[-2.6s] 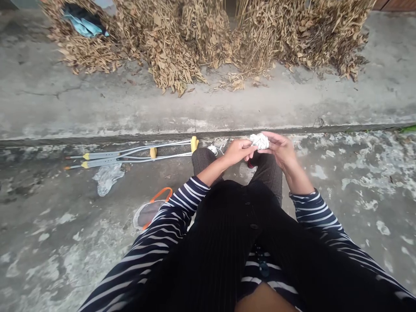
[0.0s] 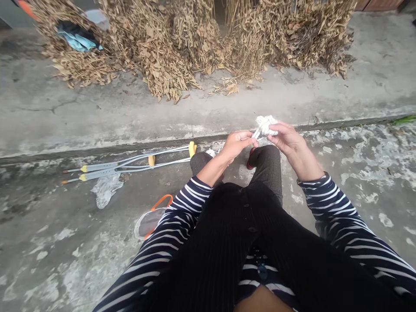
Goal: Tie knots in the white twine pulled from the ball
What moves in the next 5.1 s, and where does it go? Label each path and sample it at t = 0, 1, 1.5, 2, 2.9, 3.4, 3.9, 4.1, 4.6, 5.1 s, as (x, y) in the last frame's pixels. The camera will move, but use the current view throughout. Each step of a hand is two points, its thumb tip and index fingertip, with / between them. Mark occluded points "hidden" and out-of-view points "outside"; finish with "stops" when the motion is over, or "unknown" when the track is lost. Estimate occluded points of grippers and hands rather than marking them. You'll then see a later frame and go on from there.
white twine bundle: (266, 126) (258, 135) (249, 146) (246, 155) (254, 159) (252, 160) (251, 160) (252, 159) (254, 158) (248, 159)
left hand: (258, 139)/(257, 141) (247, 137)/(244, 147) (241, 124)/(245, 125) (238, 124)/(237, 132) (251, 153)/(249, 154) (233, 154)/(233, 155) (233, 159)/(236, 152) (238, 162)/(240, 159) (236, 156)/(233, 153) (234, 149)/(228, 153)
right hand: (265, 127)/(268, 124) (257, 138)/(254, 130) (251, 152)/(244, 142) (244, 159)/(244, 149) (253, 160)/(251, 152) (253, 161)/(246, 155) (252, 163)/(246, 155) (253, 159)/(247, 153) (255, 158)/(247, 153) (251, 161)/(243, 154)

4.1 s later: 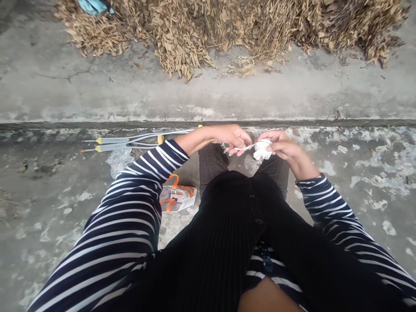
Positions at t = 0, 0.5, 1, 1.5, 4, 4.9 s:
white twine bundle: (263, 150) (264, 149) (258, 150) (254, 148) (295, 57) hidden
left hand: (247, 152)/(250, 149) (245, 145)/(243, 142) (245, 138)/(238, 141) (250, 142)/(245, 143) (289, 68)/(292, 65) (236, 118)/(236, 123)
right hand: (264, 151)/(257, 143) (266, 149)/(258, 143) (262, 152)/(254, 144) (258, 152)/(250, 138) (291, 59)/(292, 43) unknown

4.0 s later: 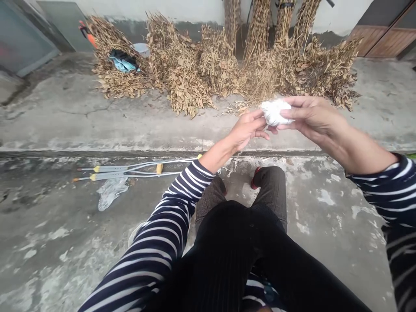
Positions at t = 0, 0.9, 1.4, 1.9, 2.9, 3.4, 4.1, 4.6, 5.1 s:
white twine bundle: (276, 113) hidden hidden (342, 96) (275, 130) (274, 138) (271, 153) (269, 158) (267, 164)
left hand: (273, 118)/(276, 115) (234, 150)/(234, 154) (216, 154)/(214, 155) (262, 131)/(264, 121) (258, 136)/(261, 128) (260, 142)/(259, 144) (260, 146)/(257, 149) (254, 156)/(255, 152) (254, 154)/(257, 153)

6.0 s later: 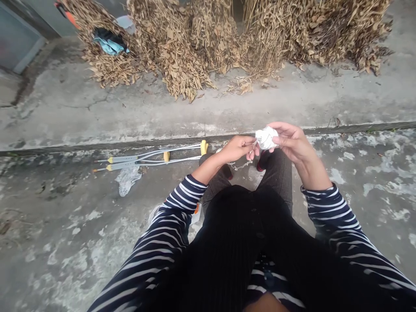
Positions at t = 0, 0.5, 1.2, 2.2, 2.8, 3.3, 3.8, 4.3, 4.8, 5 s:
white twine bundle: (266, 138) (271, 129) (274, 120) (277, 131) (271, 120) (279, 122) (284, 139) (285, 132) (277, 136) (271, 142)
left hand: (259, 148)/(257, 152) (255, 147)/(255, 148) (258, 143)/(256, 148) (259, 149)/(258, 146) (261, 145)/(262, 141) (252, 149)/(252, 149) (249, 133)/(248, 143) (271, 138)/(271, 122) (266, 136)/(264, 143) (262, 137)/(259, 147)
right hand: (270, 140)/(267, 128) (275, 132)/(269, 121) (277, 122)/(271, 114) (280, 132)/(274, 120) (274, 122)/(269, 110) (280, 124)/(276, 113) (290, 139)/(280, 124) (289, 133)/(282, 117) (281, 137)/(276, 123) (277, 142)/(271, 128)

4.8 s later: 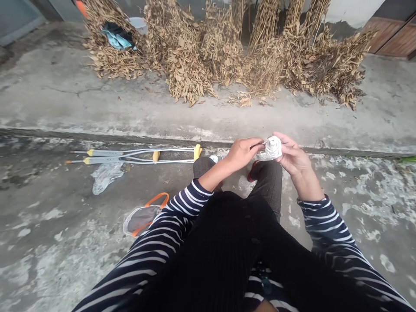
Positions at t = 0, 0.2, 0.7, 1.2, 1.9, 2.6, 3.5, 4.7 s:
white twine bundle: (273, 147) (267, 152) (260, 153) (259, 158) (264, 162) (274, 136) (260, 142) (257, 146)
left hand: (263, 146)/(260, 152) (259, 146)/(255, 155) (249, 151)/(256, 151) (253, 150)/(257, 151) (251, 144)/(255, 146) (250, 170)/(251, 169) (253, 147)/(253, 151) (259, 171)/(256, 180)
right hand: (276, 148)/(273, 135) (272, 152)/(268, 139) (260, 161)/(261, 145) (260, 163)/(260, 149) (265, 165)/(264, 152) (271, 140)/(275, 130) (261, 144)/(262, 135) (253, 150)/(253, 142)

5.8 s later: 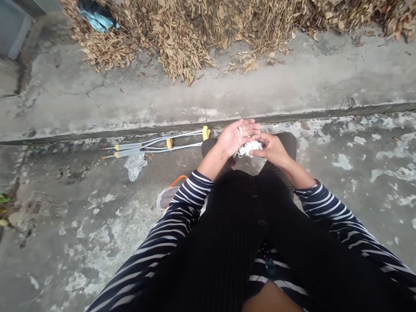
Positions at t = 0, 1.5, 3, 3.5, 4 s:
left hand: (244, 116)/(253, 123) (234, 98)/(236, 101) (212, 107)/(213, 108) unknown

